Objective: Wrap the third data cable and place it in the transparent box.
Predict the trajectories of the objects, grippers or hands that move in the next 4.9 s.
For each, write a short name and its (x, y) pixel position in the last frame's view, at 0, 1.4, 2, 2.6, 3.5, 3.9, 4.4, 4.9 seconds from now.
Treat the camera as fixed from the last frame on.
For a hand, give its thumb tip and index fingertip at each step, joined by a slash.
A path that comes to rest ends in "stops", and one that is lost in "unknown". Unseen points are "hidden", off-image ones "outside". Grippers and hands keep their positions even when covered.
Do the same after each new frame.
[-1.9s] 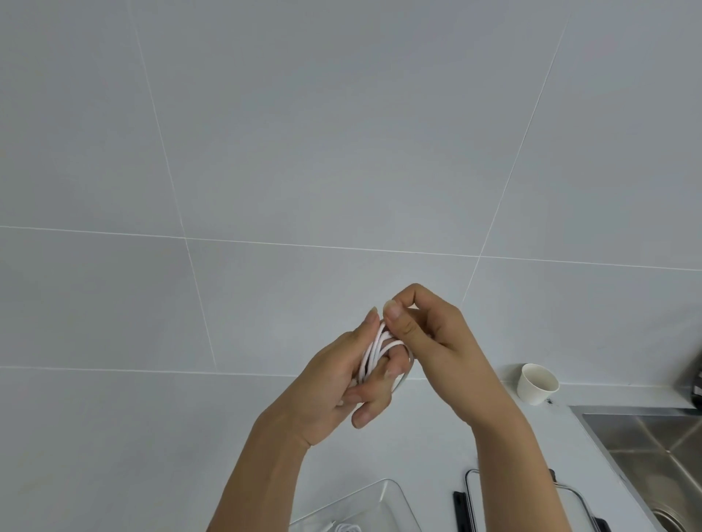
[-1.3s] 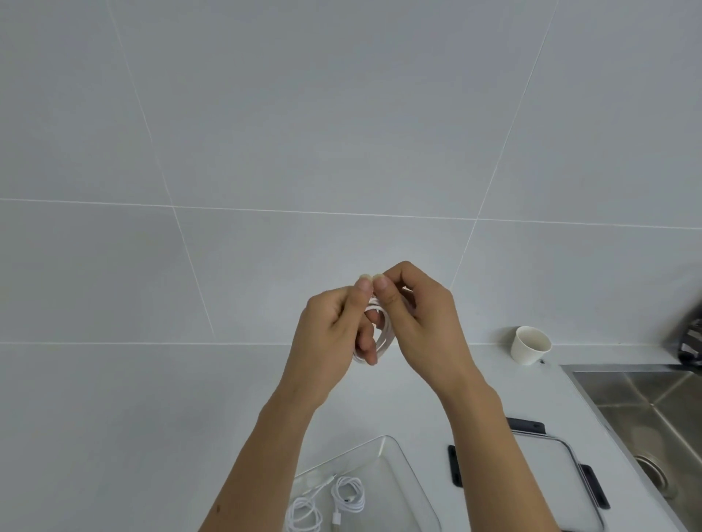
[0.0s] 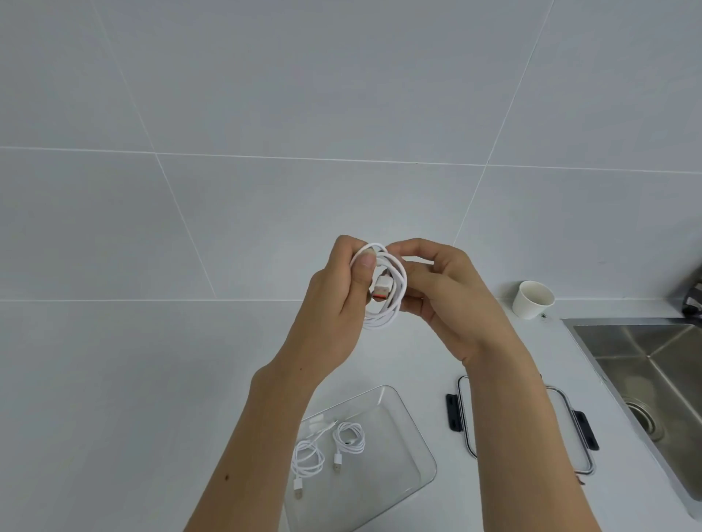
white coiled data cable: (381, 285) (370, 281) (363, 293) (358, 348) (339, 484) (340, 500) (343, 503) (337, 496)
left hand: (368, 249)/(376, 265) (348, 245)/(366, 256) (342, 261)/(358, 271) (342, 315)/(357, 327) (318, 473)/(325, 467) (326, 498)/(324, 490) (328, 498)/(324, 499) (359, 443)/(360, 430)
right hand: (390, 261)/(376, 259) (413, 248)/(400, 246) (377, 273)/(374, 273) (374, 334)/(370, 338) (344, 466)/(347, 468) (342, 487)/(345, 486) (342, 485)/(347, 475) (377, 449)/(368, 446)

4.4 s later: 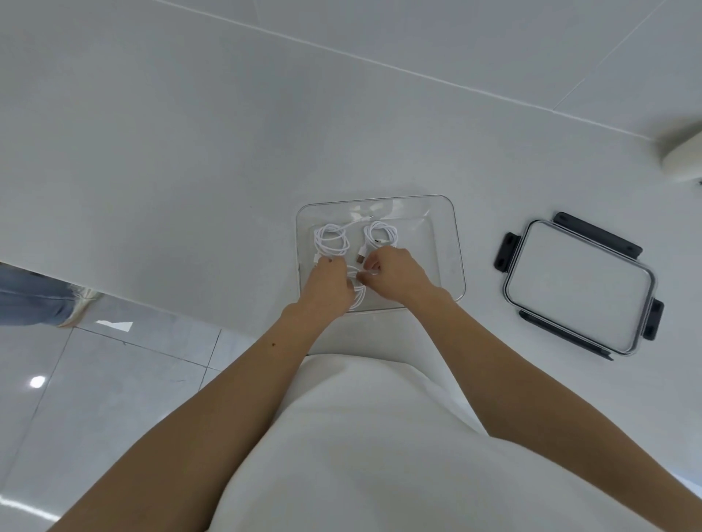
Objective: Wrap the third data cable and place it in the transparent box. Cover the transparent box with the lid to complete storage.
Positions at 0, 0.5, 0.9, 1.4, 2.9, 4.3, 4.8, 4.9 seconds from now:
clear lid with black latches: (578, 286) (578, 286) (578, 286) (582, 286) (573, 289) (617, 215) (459, 192) (430, 198)
left hand: (343, 280)/(339, 280) (388, 243)/(394, 231) (529, 240)/(528, 223) (546, 268)/(527, 254) (541, 246)/(503, 235) (586, 131)/(513, 157) (363, 159)/(340, 121) (336, 178)/(310, 132)
right hand: (360, 275)/(367, 269) (406, 255)/(398, 250) (572, 266)/(577, 247) (624, 314)/(645, 307) (653, 312)/(658, 306) outside (627, 189)/(614, 198) (568, 200)/(584, 193)

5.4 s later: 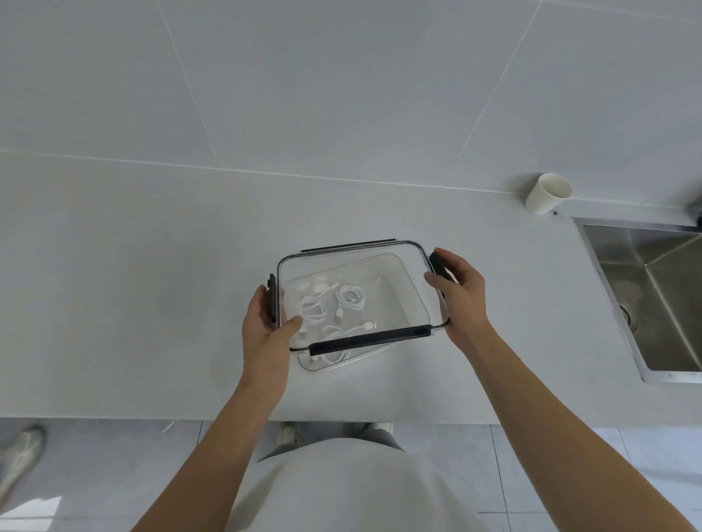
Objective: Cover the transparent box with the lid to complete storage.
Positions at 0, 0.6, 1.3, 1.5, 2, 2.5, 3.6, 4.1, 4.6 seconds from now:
clear lid with black latches: (360, 297) (354, 310) stops
left hand: (299, 323)/(271, 285) (306, 329)/(273, 303) (307, 330)/(275, 308) (308, 332)/(275, 310) (315, 325)/(286, 285) (347, 323)/(304, 293) (347, 327)/(301, 291) (351, 333)/(326, 259) (349, 333)/(329, 257)
right hand: (427, 279)/(434, 254) (416, 288)/(407, 268) (411, 281)/(403, 263) (410, 278)/(402, 264) (410, 282)/(409, 252) (382, 290)/(400, 264) (377, 338)/(393, 271) (387, 357)/(396, 279) (387, 356)/(396, 280)

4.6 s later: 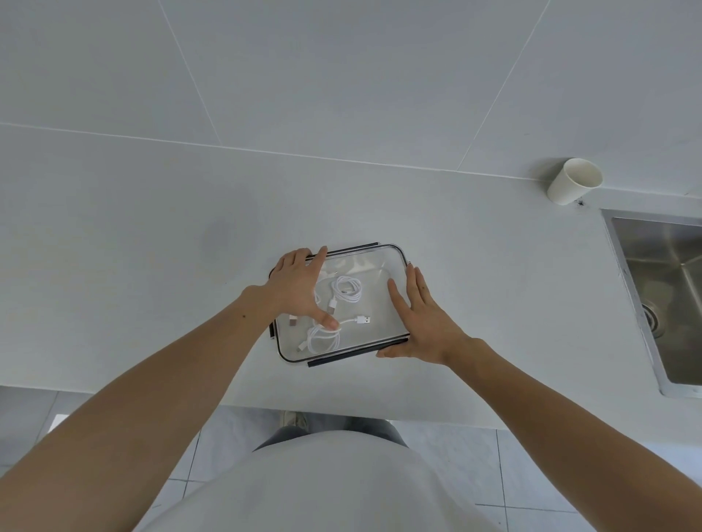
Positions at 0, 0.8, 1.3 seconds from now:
left hand: (338, 326)/(323, 245) (334, 325)/(322, 276) (324, 327)/(322, 288)
right hand: (375, 352)/(392, 273) (379, 354)/(392, 276) (385, 318)/(388, 290)

